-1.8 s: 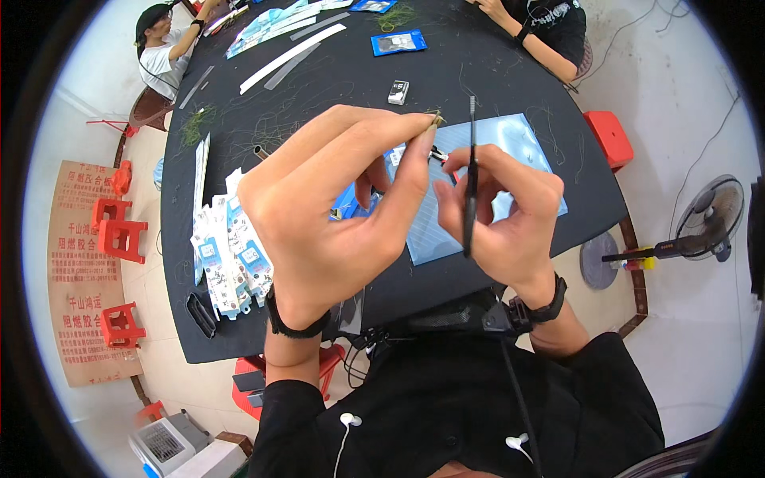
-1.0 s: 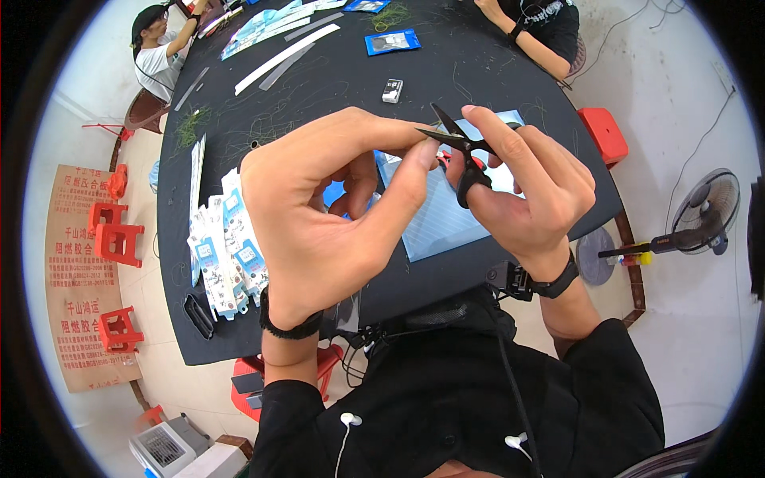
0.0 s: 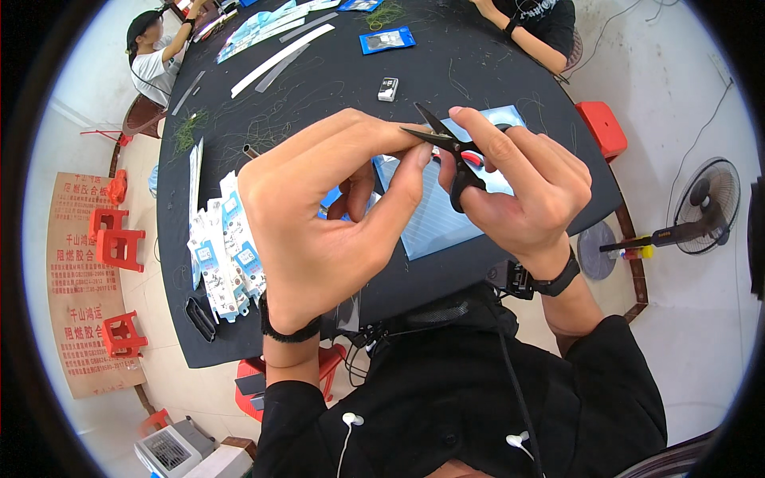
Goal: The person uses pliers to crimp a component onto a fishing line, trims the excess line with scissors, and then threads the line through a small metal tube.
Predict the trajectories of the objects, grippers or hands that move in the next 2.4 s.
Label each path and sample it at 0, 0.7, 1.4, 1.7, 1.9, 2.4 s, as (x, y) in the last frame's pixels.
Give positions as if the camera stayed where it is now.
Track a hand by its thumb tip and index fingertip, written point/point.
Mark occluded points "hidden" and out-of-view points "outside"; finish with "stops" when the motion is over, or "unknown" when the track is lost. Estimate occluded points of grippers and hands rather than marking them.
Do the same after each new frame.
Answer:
black scissors: (460, 148) (461, 148) (464, 152) (476, 150) (463, 172) (425, 202)
green fishing line with small fitting: (429, 141) (427, 137) (420, 128) (417, 127) (421, 135) (341, 122)
left hand: (401, 152)/(410, 144) (404, 150)/(410, 141) (395, 146)/(399, 137) (393, 147)/(396, 133) (390, 148)/(397, 138) (307, 138)/(321, 124)
right hand: (472, 155)/(459, 114) (472, 154)/(459, 113) (455, 146)/(461, 121) (433, 168)/(455, 141) (431, 178)/(465, 156) (438, 212)/(435, 193)

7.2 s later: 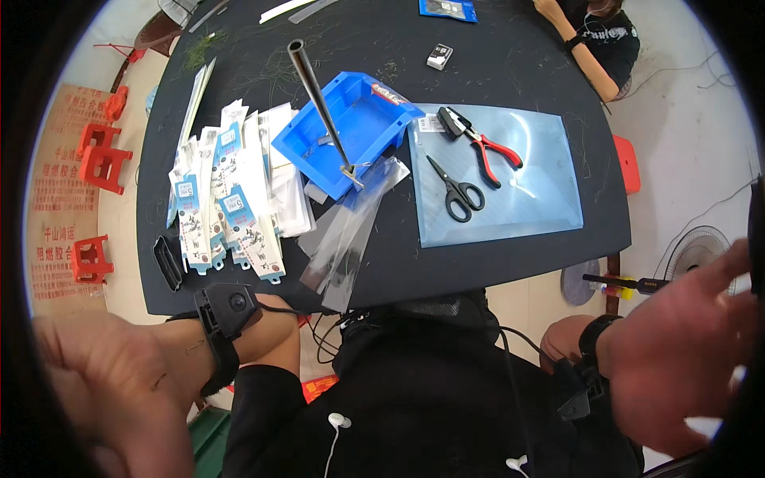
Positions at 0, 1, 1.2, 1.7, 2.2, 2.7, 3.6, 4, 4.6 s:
green fishing line with small fitting: hidden (224, 198) (225, 196) outside (332, 56) (311, 84) (321, 69) (321, 76) (330, 72)

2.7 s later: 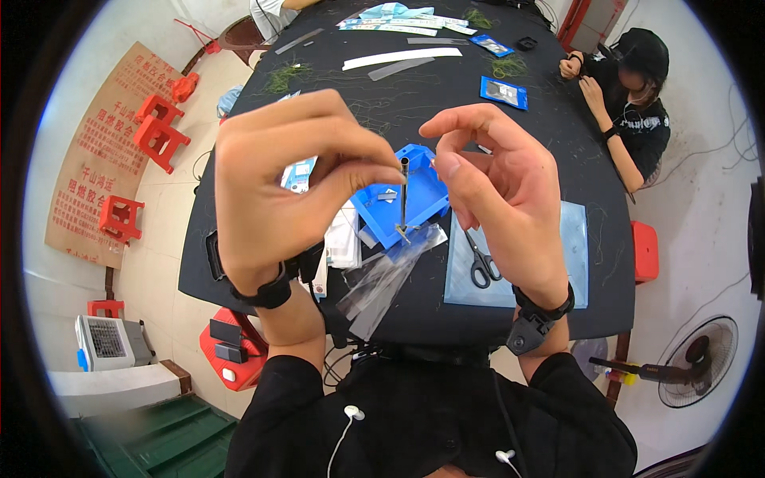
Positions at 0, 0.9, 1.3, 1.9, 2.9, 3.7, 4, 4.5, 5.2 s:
green fishing line with small fitting: (405, 177) (410, 164) (408, 167) (411, 160) (418, 226) (412, 215) (416, 206) (396, 168) (395, 152)
left hand: (376, 171)/(380, 156) (388, 163)/(388, 148) (389, 164)/(385, 151) (392, 167)/(385, 154) (393, 227)/(403, 208) (380, 226)/(383, 214) (388, 220)/(397, 202) (371, 179)/(372, 171) (373, 165)/(371, 161)
right hand: (438, 158)/(425, 129) (422, 179)/(411, 145) (428, 211)/(431, 196) (372, 231)/(371, 216) (429, 236)/(431, 229) (438, 217)/(437, 213) (437, 210)/(433, 204) (431, 179)/(415, 140) (423, 187)/(403, 140)

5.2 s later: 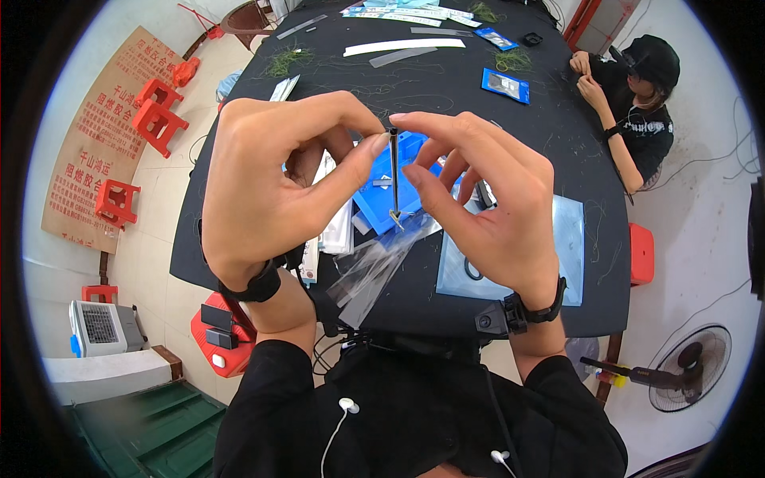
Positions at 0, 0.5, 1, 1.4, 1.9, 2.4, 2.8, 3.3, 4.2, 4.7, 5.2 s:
green fishing line with small fitting: (390, 133) (388, 135) (390, 152) (395, 178) (402, 182) (399, 184) (411, 192) (391, 175) (378, 147) (395, 162) (399, 174)
left hand: (367, 146)/(365, 141) (364, 155)/(361, 149) (365, 165)/(365, 156) (379, 187)/(382, 178) (383, 186)/(387, 179) (377, 189)/(384, 181) (397, 195)/(396, 186) (369, 199)/(370, 190) (361, 113)/(381, 67) (403, 124)/(394, 23) (312, 63)/(340, 18)
right hand: (418, 170)/(398, 121) (416, 179)/(397, 124) (408, 186)/(383, 125) (422, 169)/(407, 121) (534, 475)/(527, 425) (550, 451)/(542, 395) (402, 159)/(398, 121) (403, 157)/(404, 138) (400, 162)/(410, 148) (407, 164)/(415, 155) (409, 173)/(420, 165)

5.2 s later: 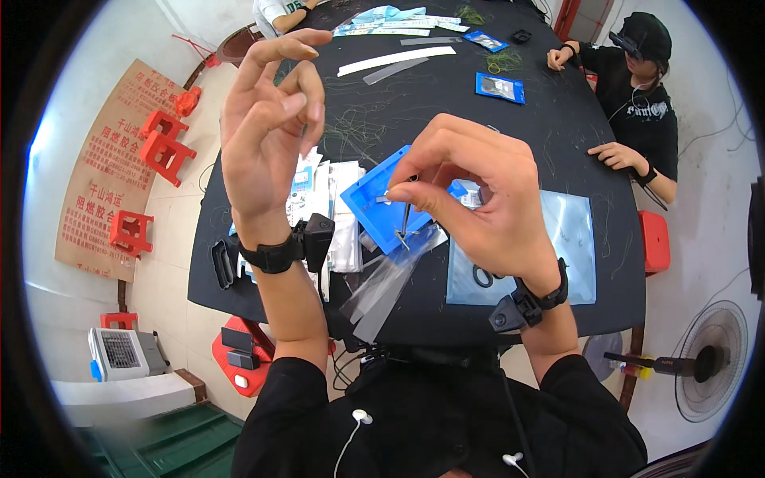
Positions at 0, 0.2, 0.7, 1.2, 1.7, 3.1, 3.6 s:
green fishing line with small fitting: (385, 194) (389, 196) (396, 181) hidden hidden hidden hidden
clear plastic sleeve: (386, 275) (386, 275) (386, 275) (386, 275) (379, 285) (453, 192) (438, 196)
left hand: (290, 97)/(312, 49) (300, 89)/(315, 65) (376, 148)/(383, 130) (414, 155)/(420, 140) (399, 153)/(412, 136) (433, 153)/(425, 158) (447, 185)/(443, 178)
right hand: (396, 192)/(404, 183) (395, 194)/(404, 183) (404, 190)/(405, 176) (421, 169)/(408, 132) (386, 299)/(381, 265) (486, 175)/(501, 170) (475, 173)/(498, 158)

